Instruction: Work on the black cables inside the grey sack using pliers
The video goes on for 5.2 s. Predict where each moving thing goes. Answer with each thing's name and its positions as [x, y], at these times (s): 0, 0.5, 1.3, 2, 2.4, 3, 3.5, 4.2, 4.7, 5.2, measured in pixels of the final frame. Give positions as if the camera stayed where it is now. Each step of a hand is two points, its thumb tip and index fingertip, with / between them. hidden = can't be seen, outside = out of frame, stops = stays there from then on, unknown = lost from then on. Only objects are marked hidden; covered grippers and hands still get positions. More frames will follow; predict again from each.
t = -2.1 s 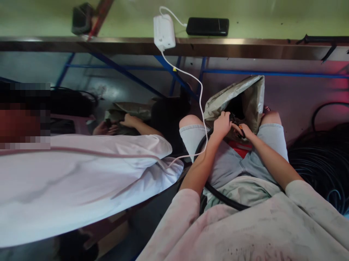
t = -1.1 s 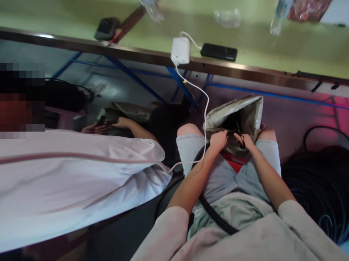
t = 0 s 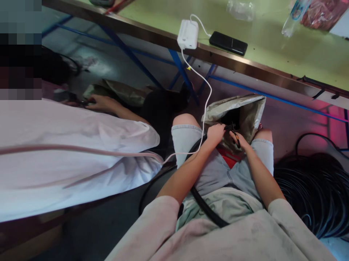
bundle of black cables: [200, 201] [199, 201] [201, 201] [202, 203] [202, 203] [195, 195] [196, 193] [198, 195] [197, 201] [197, 201]

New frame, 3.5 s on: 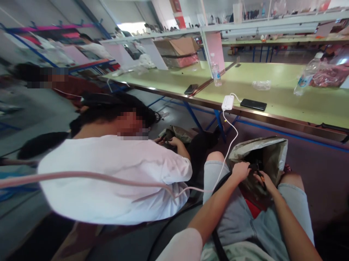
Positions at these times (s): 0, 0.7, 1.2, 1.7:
bundle of black cables: [218, 244] [219, 248] [218, 256] [218, 256]

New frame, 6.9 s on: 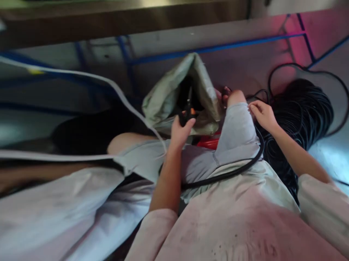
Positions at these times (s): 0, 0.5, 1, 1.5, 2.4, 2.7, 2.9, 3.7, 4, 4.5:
orange and black pliers: hidden [196, 121] [206, 117] [206, 113] [207, 117] [204, 116] [207, 115] [205, 122] stops
bundle of black cables: hidden [207, 183] [207, 181] [200, 168] [199, 175] [202, 169] [204, 171] stops
right hand: [248, 108]/[245, 110] [192, 126]/[196, 127] [197, 111]/[202, 117] [199, 115]/[204, 112] [200, 120]/[204, 116] [200, 121]/[205, 115] [199, 120]/[205, 115] [194, 124]/[206, 126] [194, 123]/[205, 124] unknown

